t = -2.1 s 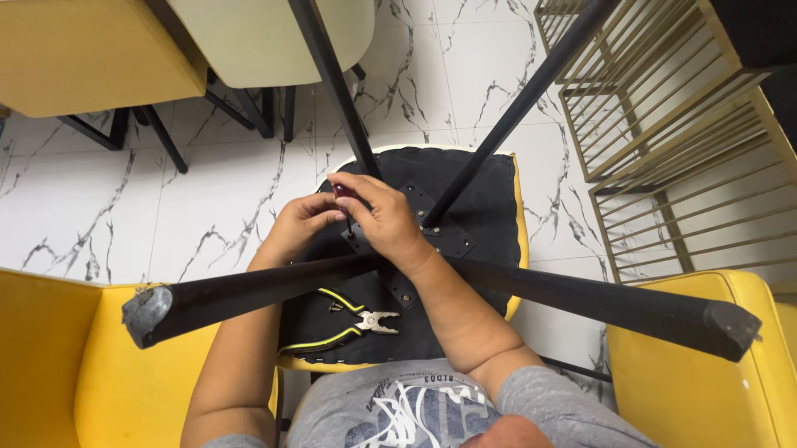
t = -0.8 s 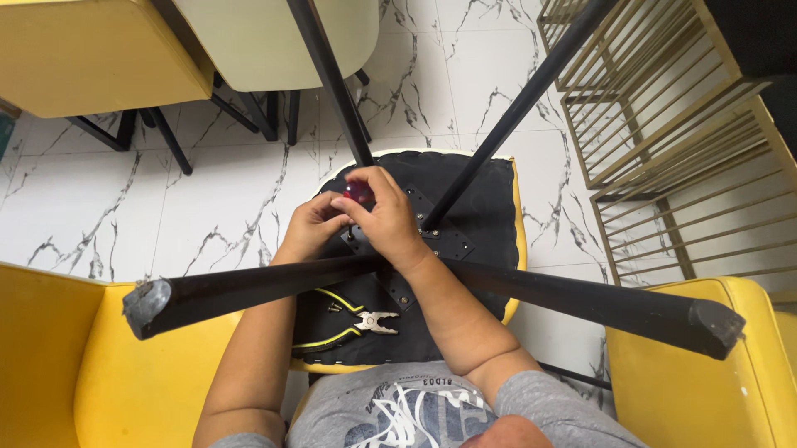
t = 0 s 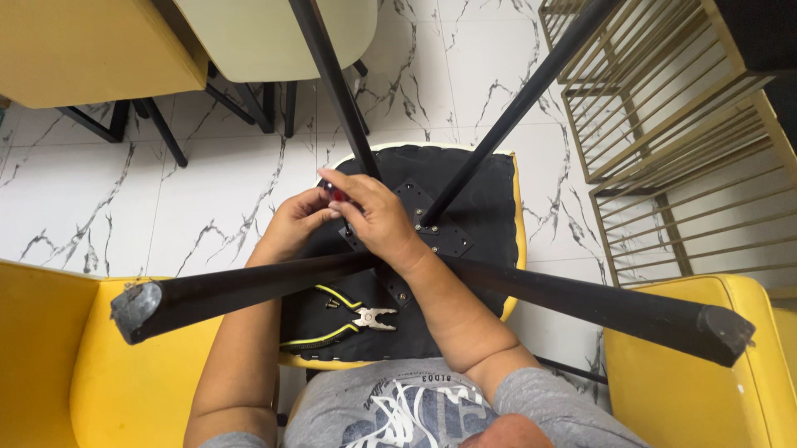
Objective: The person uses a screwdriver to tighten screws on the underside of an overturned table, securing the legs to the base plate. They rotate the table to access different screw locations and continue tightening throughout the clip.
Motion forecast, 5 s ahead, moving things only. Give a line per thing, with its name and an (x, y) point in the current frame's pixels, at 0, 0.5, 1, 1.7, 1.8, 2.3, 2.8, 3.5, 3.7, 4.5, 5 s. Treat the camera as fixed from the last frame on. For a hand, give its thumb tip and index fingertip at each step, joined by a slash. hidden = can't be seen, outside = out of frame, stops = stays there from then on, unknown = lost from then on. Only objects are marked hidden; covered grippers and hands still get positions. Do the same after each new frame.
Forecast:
red-handled screwdriver: (336, 197) (341, 194) (356, 192) (348, 200) (348, 200) (347, 201) (346, 197) (341, 211) (350, 197) (341, 205) (342, 210)
left hand: (336, 214)/(341, 205) (342, 214)/(345, 207) (346, 213)/(348, 201) (350, 216)/(351, 195) (347, 220)/(352, 185) (349, 217)/(346, 198) (345, 214)/(339, 191) (345, 219)/(350, 204) (350, 218)/(347, 200) (344, 218)/(350, 207) (340, 218)/(344, 199)
right hand: (336, 202)/(326, 171) (338, 200)/(339, 163) (332, 192)/(350, 174) (336, 204)/(333, 173) (338, 211)/(323, 186) (323, 205)/(345, 185) (323, 198)/(342, 181) (336, 208)/(326, 187) (331, 200)/(338, 176) (338, 207)/(334, 186) (341, 214)/(328, 191)

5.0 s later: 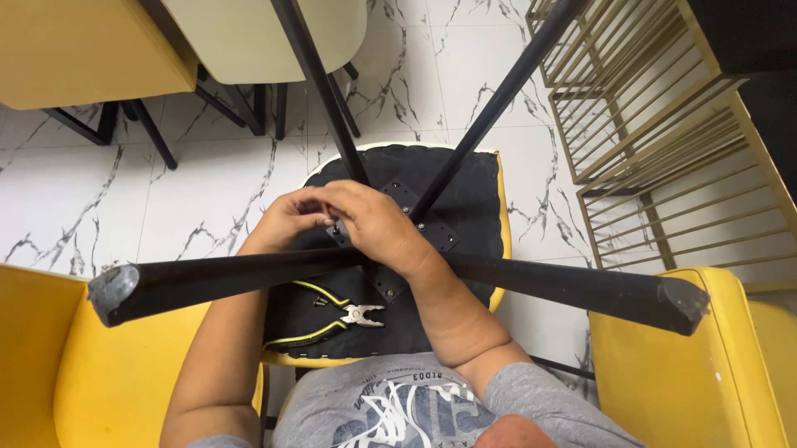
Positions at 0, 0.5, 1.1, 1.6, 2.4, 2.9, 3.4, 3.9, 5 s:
red-handled screwdriver: (330, 210) (326, 201) (333, 211) (341, 208) (323, 195) (325, 204) (347, 210) hidden hidden
overturned chair with black legs: (396, 249) (396, 249) (396, 249) (396, 249) (396, 257) (379, 273) (384, 270) (390, 273) (396, 263)
left hand: (329, 218)/(333, 199) (330, 214)/(333, 199) (335, 216)/(342, 197) (338, 214)/(343, 195) (330, 217)/(334, 196) (343, 218)/(342, 208) (345, 211)/(344, 204) (341, 213)/(348, 203) (352, 207)/(360, 202)
right hand: (328, 213)/(314, 190) (328, 211)/(320, 179) (323, 211)/(318, 187) (336, 207)/(328, 185) (312, 205)/(311, 182) (294, 192)/(289, 188) (330, 148)/(325, 168) (303, 182)/(295, 183) (332, 151)/(322, 164)

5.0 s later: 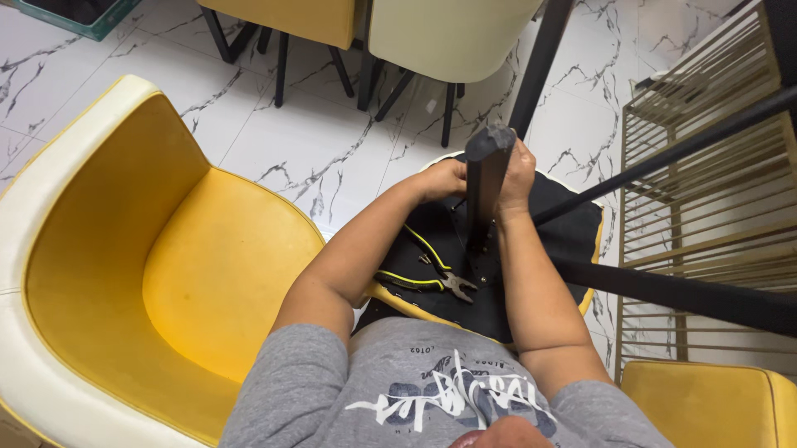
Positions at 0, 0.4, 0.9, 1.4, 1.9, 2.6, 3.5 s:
red-handled screwdriver: hidden hidden hidden hidden hidden (640, 288) (573, 165)
small metal screw: (423, 260) (423, 260) (423, 260) hidden hidden hidden (498, 198)
left hand: (477, 191)/(484, 190) (478, 196)/(485, 193) (461, 187)/(465, 174) (411, 255)/(410, 249) (427, 216)/(433, 204) (473, 185)/(480, 180) (497, 200)/(504, 196)
right hand: (510, 139)/(493, 145) (508, 145)/(491, 148) (511, 129)/(492, 156) (538, 190)/(527, 208) (481, 283)/(490, 282) (624, 289)/(619, 281) (554, 153)/(555, 156)

